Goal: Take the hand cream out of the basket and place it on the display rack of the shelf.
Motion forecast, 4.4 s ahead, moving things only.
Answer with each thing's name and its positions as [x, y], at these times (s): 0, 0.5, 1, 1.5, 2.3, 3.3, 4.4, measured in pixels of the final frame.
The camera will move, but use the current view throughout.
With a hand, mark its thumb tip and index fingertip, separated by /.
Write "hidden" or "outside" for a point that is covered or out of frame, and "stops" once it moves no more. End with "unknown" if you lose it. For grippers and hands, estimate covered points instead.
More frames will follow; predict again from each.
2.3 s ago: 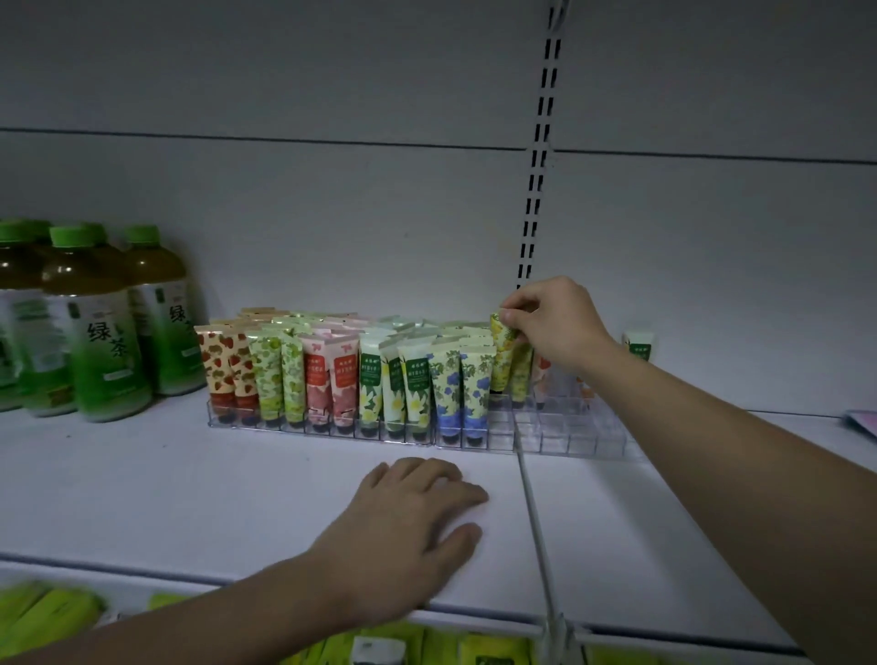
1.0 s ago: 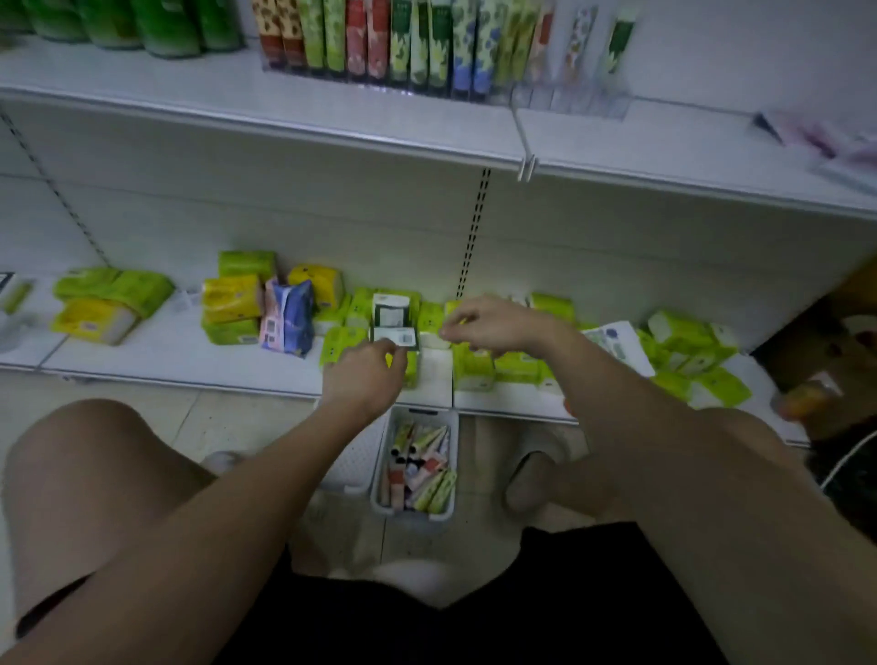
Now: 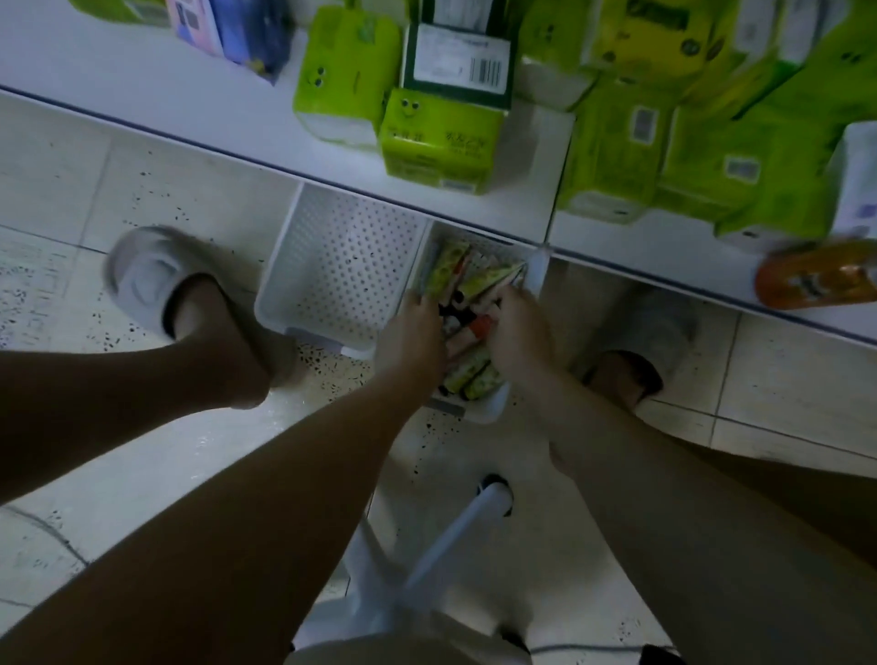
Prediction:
yellow hand cream tube: [445, 270] [448, 262] [461, 252] outside hidden hidden hidden
yellow hand cream tube: [485, 282] [498, 274] [508, 284] [825, 102] hidden hidden hidden
left hand: [445, 325]/[433, 299] [446, 318]/[431, 264] [482, 296]/[477, 298] [631, 159]/[581, 4] unknown
right hand: [498, 319]/[488, 306] [469, 285]/[460, 277] [479, 313]/[502, 271] unknown

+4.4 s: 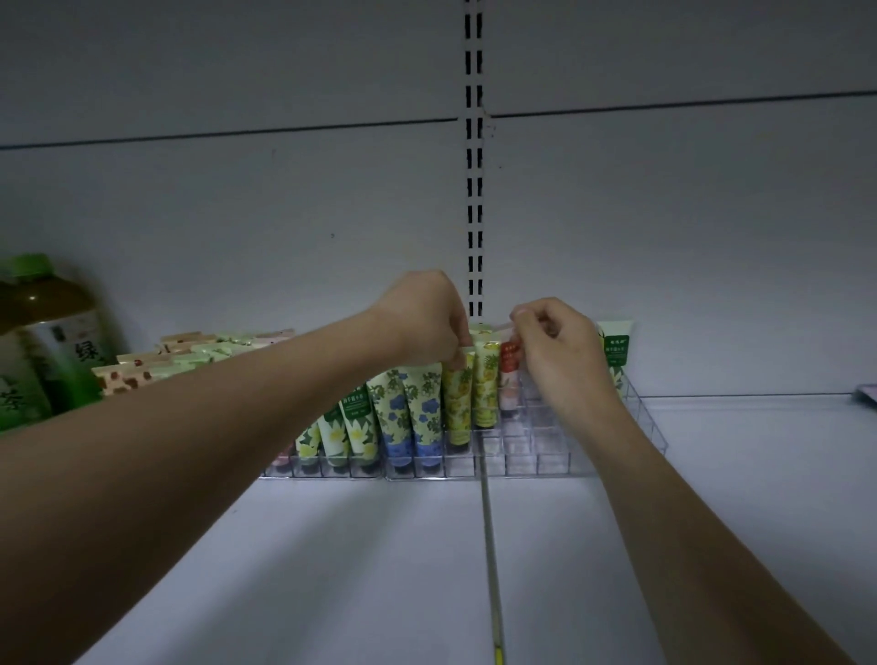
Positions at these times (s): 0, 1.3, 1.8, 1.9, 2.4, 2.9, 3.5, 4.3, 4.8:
yellow hand cream tube: [458, 398] [453, 420] stops
yellow hand cream tube: outside outside outside outside outside outside hidden [442, 389] [464, 349]
yellow hand cream tube: outside outside outside outside outside outside outside [512, 354] [490, 380]
left hand: [466, 360]/[470, 344] outside outside outside outside outside unknown
right hand: [526, 304]/[510, 313] outside outside outside outside outside outside [535, 314]/[533, 300] [500, 348]/[495, 337]

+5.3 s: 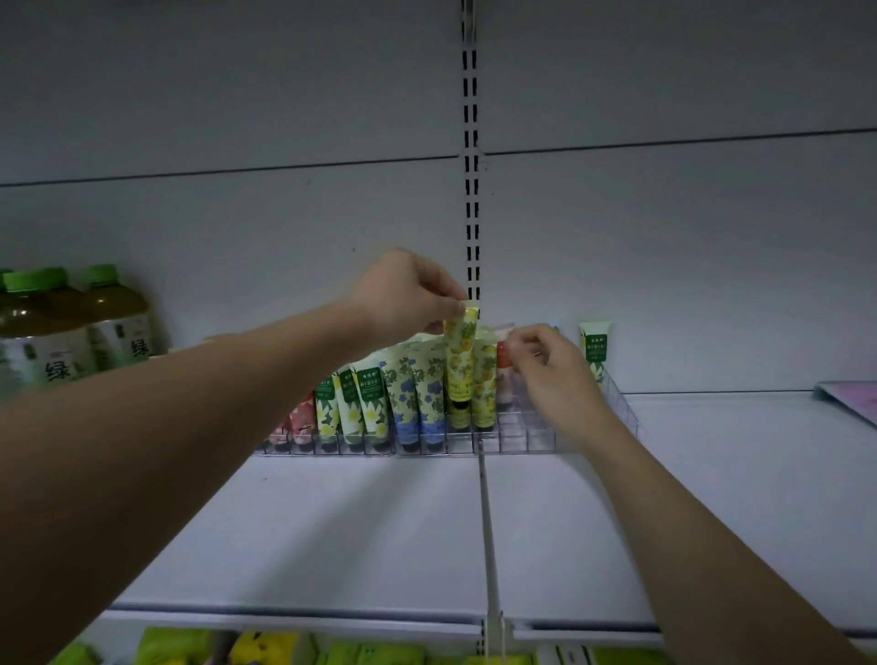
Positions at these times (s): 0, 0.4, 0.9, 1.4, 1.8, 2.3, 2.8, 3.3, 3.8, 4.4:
yellow hand cream tube: [460, 354] [460, 380] [459, 398] stops
left hand: [461, 307]/[464, 307] [461, 328]/[466, 329] [459, 346]/[462, 346] [436, 373]/[432, 356] [379, 548]/[365, 510] outside outside outside outside outside
right hand: [509, 338]/[503, 340] [549, 319]/[533, 328] [549, 320]/[533, 328] [477, 389]/[473, 397] [376, 547]/[399, 533] outside outside outside outside outside

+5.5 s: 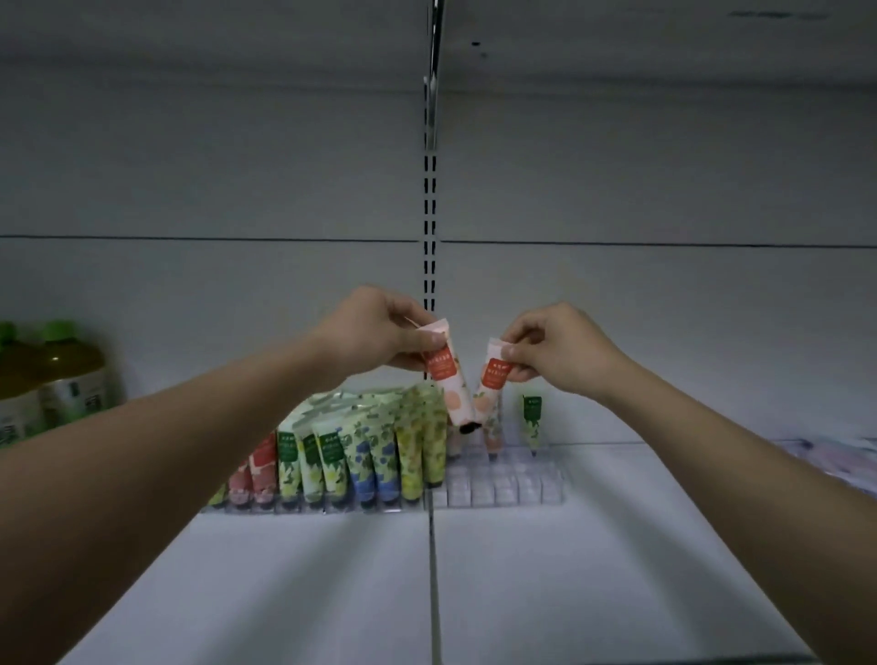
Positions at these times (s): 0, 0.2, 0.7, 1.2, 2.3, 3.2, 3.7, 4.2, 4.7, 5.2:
peach hand cream tube: [448, 376] [446, 371] [453, 370] [459, 371] [456, 410] [453, 430] [454, 440] stops
peach hand cream tube: [492, 378] [479, 382] [473, 396] [475, 411] [474, 419] stops
left hand: [439, 342]/[437, 338] [444, 344]/[442, 340] [454, 344]/[452, 342] [458, 343]/[456, 341] [464, 379]/[464, 375] [452, 392]/[457, 387] [451, 426]/[441, 404] outside outside outside
right hand: [507, 351]/[502, 351] [487, 353]/[484, 353] [476, 362]/[472, 366] [477, 380]/[475, 380] [585, 474]/[580, 449] [584, 475]/[580, 455] [583, 483]/[580, 485] outside outside outside

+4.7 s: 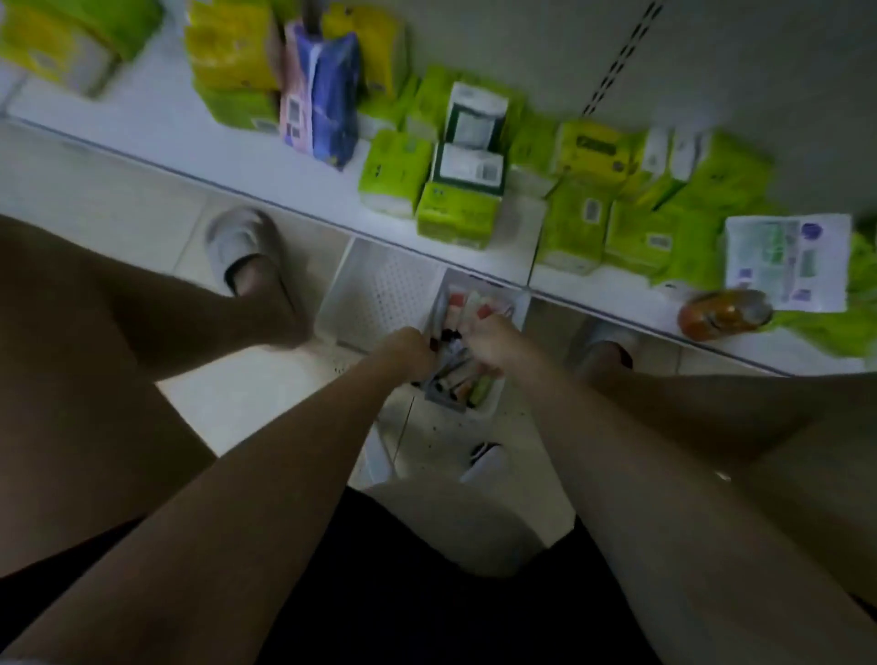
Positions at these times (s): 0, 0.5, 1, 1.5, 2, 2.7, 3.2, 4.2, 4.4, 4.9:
peach hand cream tube: hidden hidden [435, 343] [429, 266] hidden hidden hidden hidden hidden hidden
peach hand cream tube: [454, 310] [453, 303] [457, 303] [526, 261] hidden hidden hidden hidden hidden hidden
left hand: [435, 358]/[424, 363] [453, 368]/[434, 346] [455, 360]/[447, 361] [430, 275]/[443, 275] unknown
right hand: [466, 339]/[469, 352] [447, 317]/[449, 321] [450, 318]/[453, 320] [510, 258]/[510, 270] unknown

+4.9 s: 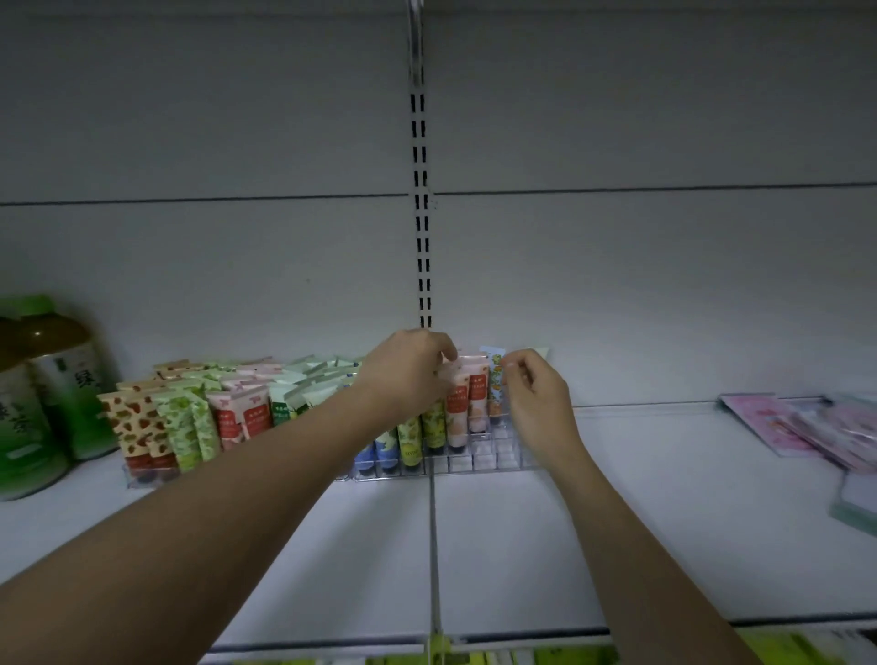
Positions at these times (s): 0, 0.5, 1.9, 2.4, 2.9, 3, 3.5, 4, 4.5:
peach hand cream tube: hidden hidden hidden hidden outside outside outside outside [281, 481]
yellow hand cream tube: hidden hidden hidden outside outside outside outside outside [474, 540]
left hand: [454, 374]/[456, 352] [391, 483]/[381, 458] outside outside outside outside outside outside [297, 489]/[321, 442]
right hand: [511, 361]/[498, 370] [430, 451]/[431, 461] outside outside outside outside outside outside [496, 431]/[487, 437]

